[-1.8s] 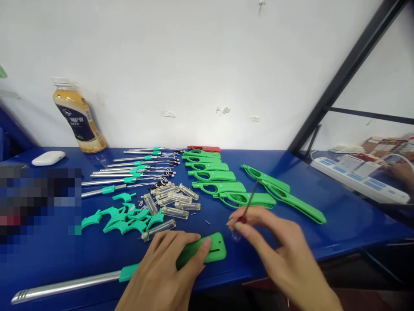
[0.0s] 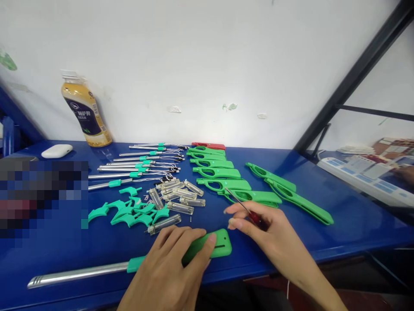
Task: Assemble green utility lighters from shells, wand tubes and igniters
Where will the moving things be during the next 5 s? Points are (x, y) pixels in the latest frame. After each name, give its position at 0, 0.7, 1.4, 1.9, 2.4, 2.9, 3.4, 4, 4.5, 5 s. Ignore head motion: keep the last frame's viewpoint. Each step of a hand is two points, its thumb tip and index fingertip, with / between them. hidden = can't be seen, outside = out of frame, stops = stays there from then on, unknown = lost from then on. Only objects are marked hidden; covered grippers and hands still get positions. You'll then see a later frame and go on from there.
red-handled screwdriver: (251, 215) (248, 232) (245, 253) (254, 215) (291, 219) (260, 219) (259, 213) (253, 204) (238, 211) (244, 219)
tiny screw: (229, 221) (223, 232) (223, 234) (224, 236) (224, 236) hidden hidden hidden hidden hidden
right hand: (230, 215)/(227, 217) (224, 230)/(226, 236) (233, 245)/(222, 245) (260, 224)/(260, 216) (306, 209)/(297, 189) (271, 212)/(263, 188) (271, 202)/(263, 178) (263, 189)/(254, 174) (233, 216)/(222, 192) (245, 212)/(244, 197)

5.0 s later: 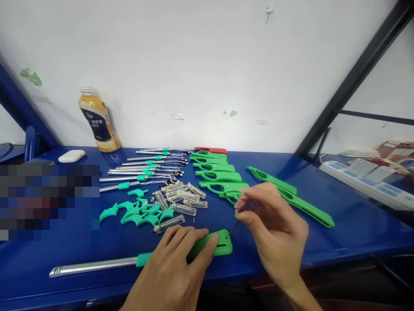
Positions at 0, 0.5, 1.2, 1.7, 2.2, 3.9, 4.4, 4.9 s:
assembled green utility lighter: (146, 259) (149, 258) (145, 260) (149, 257) (146, 260) (143, 271) (312, 165) (317, 188)
left hand: (197, 255)/(219, 236) (195, 256)/(220, 237) (195, 254)/(217, 240) (196, 254)/(219, 239) (196, 255)/(219, 239) (194, 262)/(221, 252) unknown
right hand: (244, 210)/(241, 195) (245, 208)/(238, 196) (243, 209)/(242, 195) (243, 218)/(241, 195) (243, 212)/(241, 200) (247, 230)/(237, 219) (344, 182)/(332, 192) (352, 191)/(346, 206)

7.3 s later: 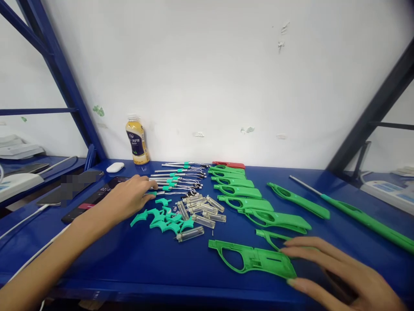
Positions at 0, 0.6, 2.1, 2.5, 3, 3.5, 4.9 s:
red-handled screwdriver: (340, 283) (304, 281) hidden hidden hidden hidden hidden
green lower shell half: (254, 258) (249, 266) stops
metal wand tube with teal collar and wired igniter: (153, 193) (156, 207) (190, 259) (187, 258) (183, 262) stops
left hand: (155, 196)/(154, 188) (158, 213)/(165, 200) (174, 265)/(216, 253) (166, 266)/(215, 257) (176, 267)/(206, 258) (162, 269)/(207, 255) (179, 219)/(177, 226)
right hand: (291, 279)/(287, 252) (265, 276)/(257, 256) (265, 279)/(260, 262) (266, 279)/(260, 263) (264, 280)/(260, 264) (266, 282)/(261, 270) (253, 274)/(250, 278)

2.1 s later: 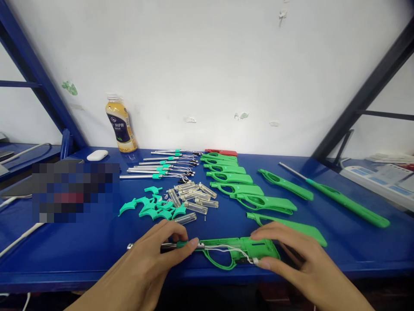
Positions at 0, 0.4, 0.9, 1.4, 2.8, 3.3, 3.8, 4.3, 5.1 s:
metal wand tube with teal collar and wired igniter: (182, 245) (178, 245) (174, 248) (175, 245) (176, 247) (179, 245) (180, 245) (171, 244) (165, 247)
teal plastic trigger: (179, 211) (179, 211) (179, 211) (179, 211) (178, 210) (180, 209) (186, 212) (224, 255) (228, 250)
left hand: (165, 252)/(208, 237) (156, 254)/(207, 242) (167, 253)/(198, 243) (153, 256)/(199, 240) (170, 207)/(168, 214) (172, 205)/(170, 214) (173, 211)/(175, 209) (195, 253)/(215, 251) (204, 248)/(217, 247)
right hand: (254, 257)/(250, 242) (255, 257)/(249, 243) (254, 258)/(250, 244) (255, 260)/(251, 249) (244, 253)/(240, 258) stops

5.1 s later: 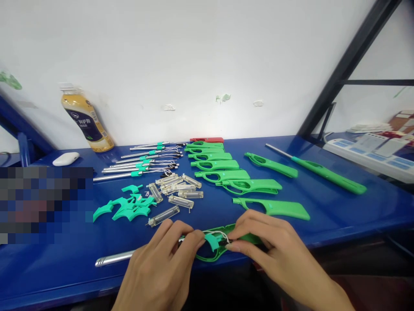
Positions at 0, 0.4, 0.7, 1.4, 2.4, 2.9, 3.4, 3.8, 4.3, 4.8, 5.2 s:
metal wand tube with teal collar and wired igniter: (133, 254) (132, 255) (130, 256) (139, 256) (141, 257) (139, 260) (138, 263) (121, 270) (171, 249) (182, 244) (158, 257)
left hand: (187, 243)/(201, 239) (182, 243)/(205, 232) (177, 244)/(205, 233) (195, 255)/(212, 236) (199, 262)/(215, 240) (196, 260)/(213, 239) (199, 255)/(214, 236) (182, 250)/(207, 232) (176, 250)/(198, 238) (159, 252)/(181, 247) (172, 252)/(187, 242)

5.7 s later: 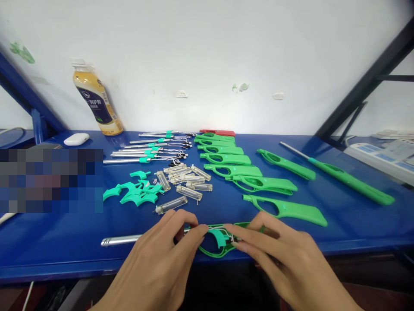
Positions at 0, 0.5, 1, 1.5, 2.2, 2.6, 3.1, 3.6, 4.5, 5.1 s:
red-handled screwdriver: hidden hidden hidden hidden (262, 171) (275, 172) (272, 174) (266, 176) (249, 193) (249, 202)
metal wand tube with teal collar and wired igniter: (139, 238) (141, 237) (156, 235) (159, 239) stops
clear fuel tank: (190, 193) (190, 193) (190, 193) (186, 192) (222, 168) (236, 164) (231, 166) (227, 170) (204, 178) (200, 183)
left hand: (184, 235)/(208, 228) (181, 242)/(211, 229) (189, 250)/(218, 235) unknown
right hand: (242, 243)/(223, 227) (243, 241)/(222, 230) (240, 240)/(224, 229) (191, 194)/(197, 191) (228, 166)/(229, 167) (241, 166)/(238, 169) (236, 169)/(234, 172) (231, 173)/(229, 175) (208, 190)/(203, 188) (202, 196)/(195, 199)

